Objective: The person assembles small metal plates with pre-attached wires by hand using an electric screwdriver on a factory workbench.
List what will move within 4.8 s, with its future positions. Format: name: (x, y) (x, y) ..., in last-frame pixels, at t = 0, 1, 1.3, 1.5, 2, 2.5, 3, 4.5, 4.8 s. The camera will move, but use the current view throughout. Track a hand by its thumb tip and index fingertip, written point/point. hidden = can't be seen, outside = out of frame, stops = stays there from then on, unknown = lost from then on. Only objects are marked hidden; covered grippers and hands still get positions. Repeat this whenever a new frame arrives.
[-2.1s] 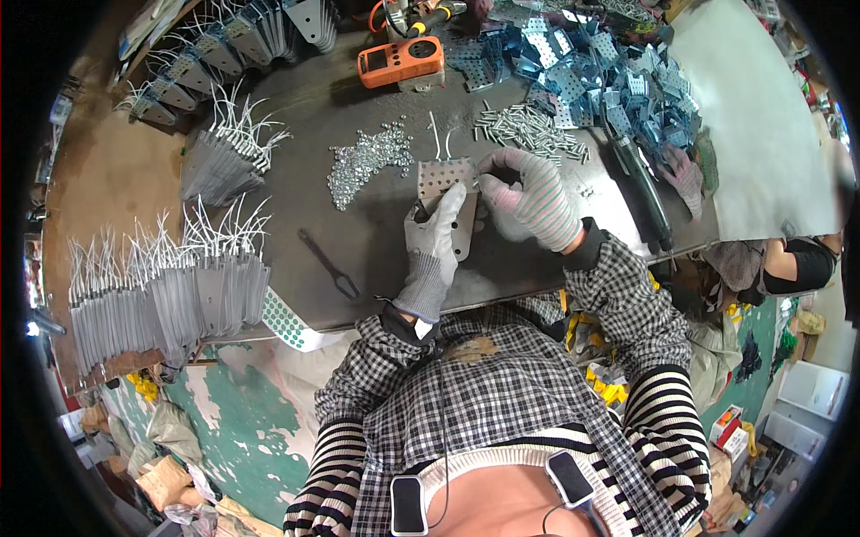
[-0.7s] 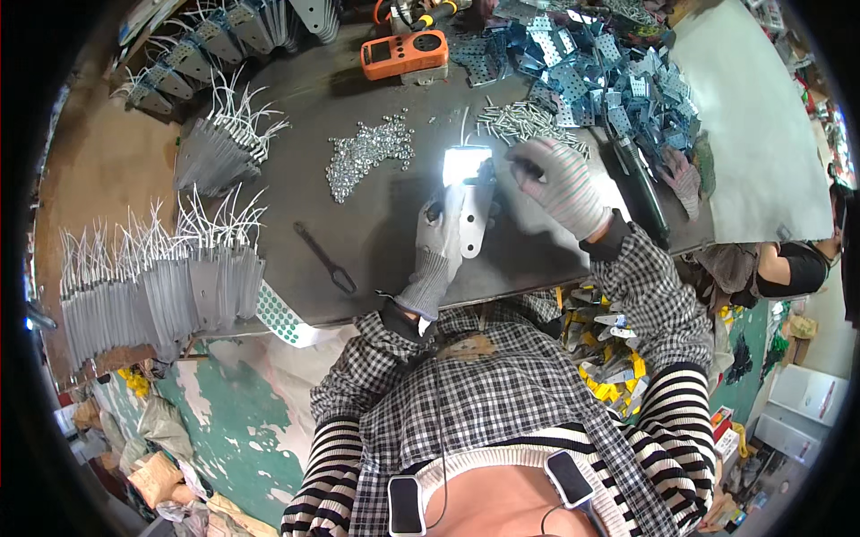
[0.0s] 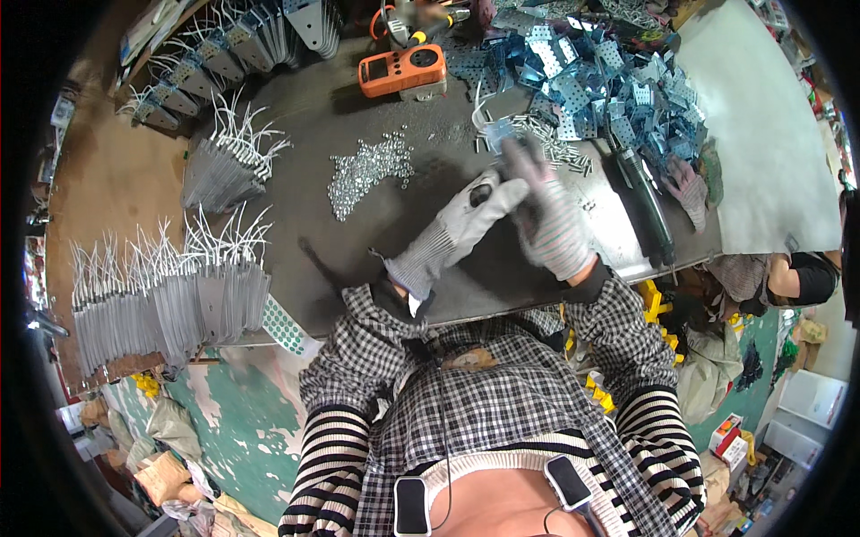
gray tapered metal plate with white wires: (515, 164) (522, 180) (503, 194) (504, 195) (496, 202) (496, 201) (475, 209) stops
blue perforated metal bracket: hidden (503, 155) (483, 168) (481, 172) (475, 174) (470, 174) (463, 174) stops
left hand: (519, 186)/(520, 187) (482, 149)/(473, 139) (459, 169)/(454, 161) (454, 173)/(451, 164) (453, 172)/(451, 156) (446, 172)/(441, 164) (470, 169)/(461, 169) (455, 203)/(452, 194) (463, 204)/(458, 189)
right hand: (524, 202)/(508, 145) (532, 215)/(536, 150) (508, 242)/(510, 160) (510, 239)/(514, 160) (505, 245)/(500, 166) (509, 238)/(498, 166) (475, 244)/(485, 182) stops

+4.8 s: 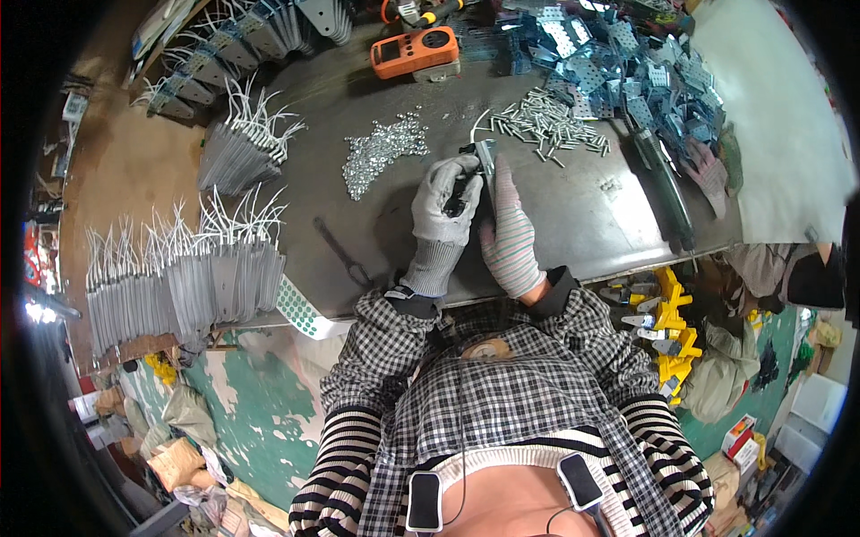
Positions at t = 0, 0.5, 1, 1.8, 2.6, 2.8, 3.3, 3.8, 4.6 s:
gray tapered metal plate with white wires: (488, 188) (491, 190) (487, 194) (485, 193) (484, 195) (483, 195) (468, 181) (489, 186) (487, 187)
dark green electric screwdriver: (664, 185) (663, 159) (608, 172) (599, 171) (598, 172) (597, 162) (622, 161) (608, 175) (600, 175)
blue perforated metal bracket: (477, 154) (484, 154) (480, 158) (477, 162) (476, 165) (474, 166) (450, 166) (491, 208) (487, 215)
left hand: (477, 182)/(472, 166) (479, 183)/(485, 166) (472, 185)/(476, 166) (463, 187)/(460, 157) (494, 189)/(471, 158) (498, 189)/(477, 188) (419, 154)/(439, 163) (494, 228)/(481, 209) (434, 174)/(438, 150)
right hand: (493, 223)/(505, 160) (665, 192)/(685, 167) (631, 158)/(626, 142) (618, 155)/(616, 144) (617, 154)/(608, 136) (614, 142)/(608, 145) (637, 149)/(628, 123) (628, 162)/(622, 140) (619, 162)/(610, 141)

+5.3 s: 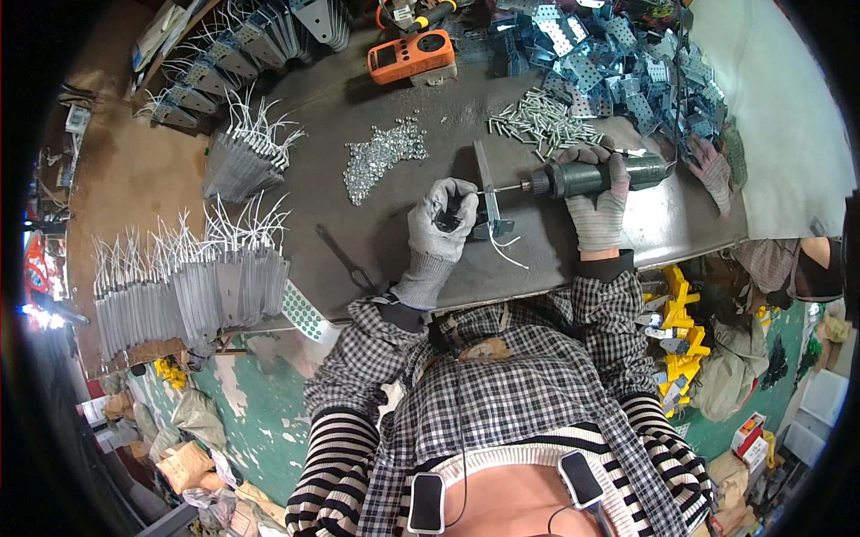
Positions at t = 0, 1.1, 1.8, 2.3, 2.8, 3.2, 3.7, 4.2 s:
gray tapered metal plate with white wires: (488, 191) (488, 191) (488, 191) (488, 191) (485, 191) (479, 195) (485, 197) (391, 86)
dark green electric screwdriver: (598, 176) (598, 178) (599, 177) (598, 178) (600, 178) (603, 166) (655, 115) (662, 160)
blue perforated metal bracket: (488, 219) (488, 219) (488, 219) (488, 219) (486, 219) (484, 224) (491, 223) (398, 73)
left hand: (436, 186)/(474, 191) (431, 189)/(431, 166) (449, 195)/(465, 191) (470, 204)/(468, 185) (467, 188)/(473, 187) (469, 183)/(474, 202) (444, 205)/(467, 173) (404, 114)/(364, 65)
right hand: (618, 160)/(610, 141) (620, 163)/(610, 142) (620, 164)/(611, 144) (618, 165)/(611, 145) (618, 165)/(611, 147) (612, 147)/(612, 137) (623, 120)/(596, 93) (667, 172)/(682, 148)

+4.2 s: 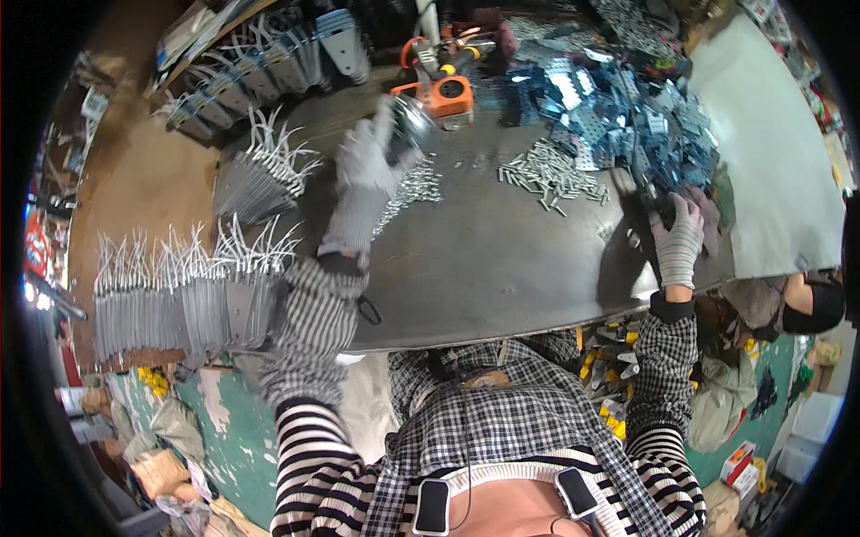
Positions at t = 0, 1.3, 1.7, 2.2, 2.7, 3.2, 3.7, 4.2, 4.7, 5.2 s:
gray tapered metal plate with white wires: (407, 128) (360, 139) stops
gray tapered metal plate with white wires: hidden (463, 252) (459, 245) (459, 229) (465, 235) (484, 242) (489, 236) (584, 178) (621, 209) (543, 210)
dark green electric screwdriver: (654, 208) (636, 247) stops
blue perforated metal bracket: (415, 115) (368, 117) stops
left hand: (417, 156)/(383, 104) (459, 245)/(476, 233) (462, 224)/(469, 216) (462, 223)/(468, 213) (460, 217)/(468, 214) (470, 231)/(479, 233) (490, 235)/(495, 224) (545, 174)/(547, 154) (501, 123)/(507, 107) (514, 172)/(509, 163)
right hand: (658, 218)/(673, 195) (504, 208)/(504, 197) (493, 166)/(500, 166) (501, 171)/(506, 167) (492, 218)/(487, 199) (482, 221)/(476, 209) (489, 220)/(485, 208) (570, 201)/(600, 160) (620, 216)/(636, 174) (554, 238)/(557, 184)

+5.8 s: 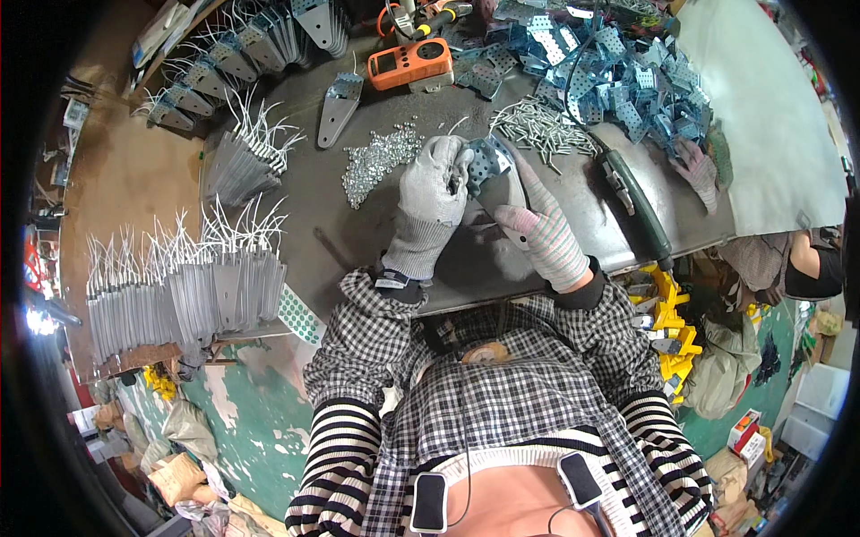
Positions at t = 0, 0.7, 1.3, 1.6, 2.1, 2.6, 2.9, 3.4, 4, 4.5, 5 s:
gray tapered metal plate with white wires: (500, 188) (487, 187) (477, 193) (475, 194) (477, 194) (485, 191) (480, 194) (480, 197) (484, 203) stops
dark green electric screwdriver: (634, 203) (634, 203) (634, 203) (634, 203) (634, 203) (634, 203) (634, 203) (634, 203) (694, 161) (605, 159) (596, 159)
blue perforated metal bracket: (485, 161) (477, 164) (467, 165) (465, 166) (467, 166) (477, 165) stops
left hand: (464, 156)/(463, 152) (462, 153)/(462, 147) (404, 168)/(406, 172) (415, 151)/(414, 165) (423, 160)/(424, 160) (440, 175)/(445, 174) (466, 195)/(464, 180) (468, 194)/(472, 176) (470, 192)/(474, 174) (473, 195)/(474, 176) (467, 196)/(463, 168)
right hand: (503, 209)/(504, 145) (494, 217)/(503, 155) (486, 225)/(479, 169) (487, 225)/(480, 170) (486, 225)/(480, 170) (485, 227)/(491, 168) (483, 220)/(494, 165) (487, 219)/(501, 175) (677, 173)/(684, 141) (624, 143)/(616, 134) (609, 141)/(604, 137)

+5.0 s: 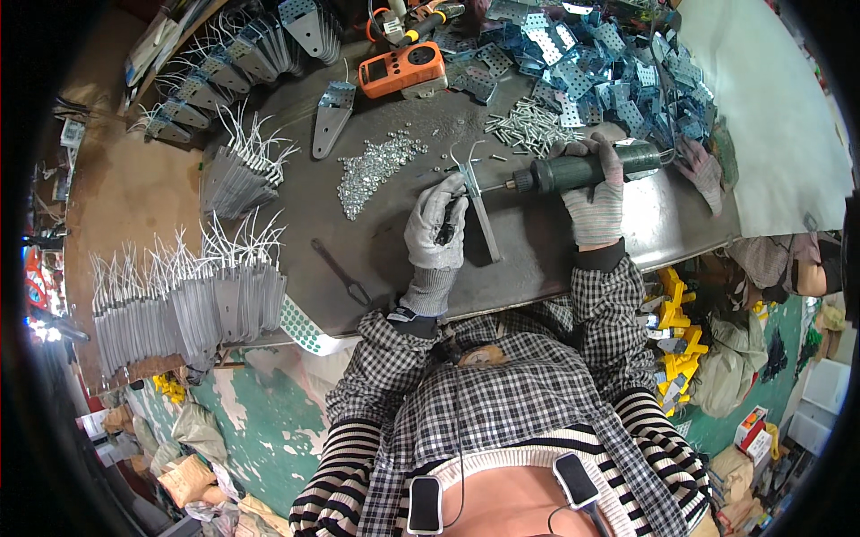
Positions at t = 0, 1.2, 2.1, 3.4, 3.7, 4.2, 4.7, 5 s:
gray tapered metal plate with white wires: (481, 211) (462, 212) (487, 197) (485, 195) (485, 195) (485, 195) (482, 196) (477, 196)
dark green electric screwdriver: (586, 169) (568, 152) (600, 179) (597, 180) (594, 178) (596, 182) (595, 181) (604, 164)
blue perforated metal bracket: (466, 177) (457, 183) (489, 217) (486, 223) stops
left hand: (460, 204)/(455, 177) (432, 184)/(449, 178) (499, 228)/(487, 178) (445, 168)/(452, 169) (459, 201)/(471, 193) (470, 211)/(469, 197) (472, 186)/(470, 202) (464, 188)/(467, 185)
right hand: (604, 144)/(599, 140) (593, 139)/(568, 115) (625, 162)/(612, 144) (617, 162)/(606, 144) (618, 162)/(605, 145) (619, 166)/(608, 153) (618, 167)/(608, 151) (611, 145)/(607, 144)

